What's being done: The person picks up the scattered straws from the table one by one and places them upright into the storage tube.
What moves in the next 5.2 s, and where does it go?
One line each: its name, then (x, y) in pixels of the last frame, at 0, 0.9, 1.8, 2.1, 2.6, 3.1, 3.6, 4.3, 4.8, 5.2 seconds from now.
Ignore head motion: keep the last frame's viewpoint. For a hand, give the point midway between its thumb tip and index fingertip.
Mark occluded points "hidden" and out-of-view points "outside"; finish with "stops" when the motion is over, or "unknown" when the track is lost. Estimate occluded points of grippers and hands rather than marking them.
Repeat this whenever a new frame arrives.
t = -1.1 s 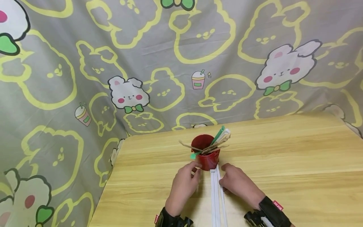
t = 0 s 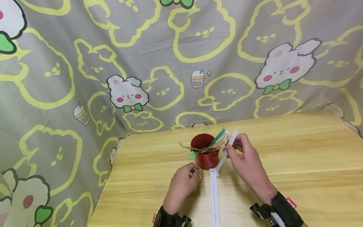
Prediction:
white paper-wrapped straw: (225, 154) (233, 141) (219, 143) stops
white paper-wrapped straw: (213, 198) (213, 198) (213, 198) (212, 199) (206, 200) (202, 196) (201, 170) (184, 150) (192, 150) (196, 153)
left hand: (203, 172) (206, 175) (215, 179) (216, 183) (209, 189) (208, 182) (201, 158) (183, 153) (194, 152) (201, 154)
right hand: (232, 144) (241, 139) (224, 150) (225, 150) (224, 151) (225, 151) (224, 151) stops

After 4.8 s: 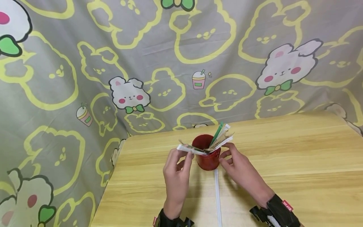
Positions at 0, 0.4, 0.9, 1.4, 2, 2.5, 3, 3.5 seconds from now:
white paper-wrapped straw: (218, 199) (218, 199) (218, 199) (229, 202) (231, 201) (229, 195) (227, 161) (232, 145)
left hand: (195, 152) (202, 154) (202, 156) (202, 159) (199, 158) (200, 160) stops
right hand: (224, 153) (224, 154) (218, 174) (222, 181) (219, 186) (219, 183) (223, 151) (243, 144)

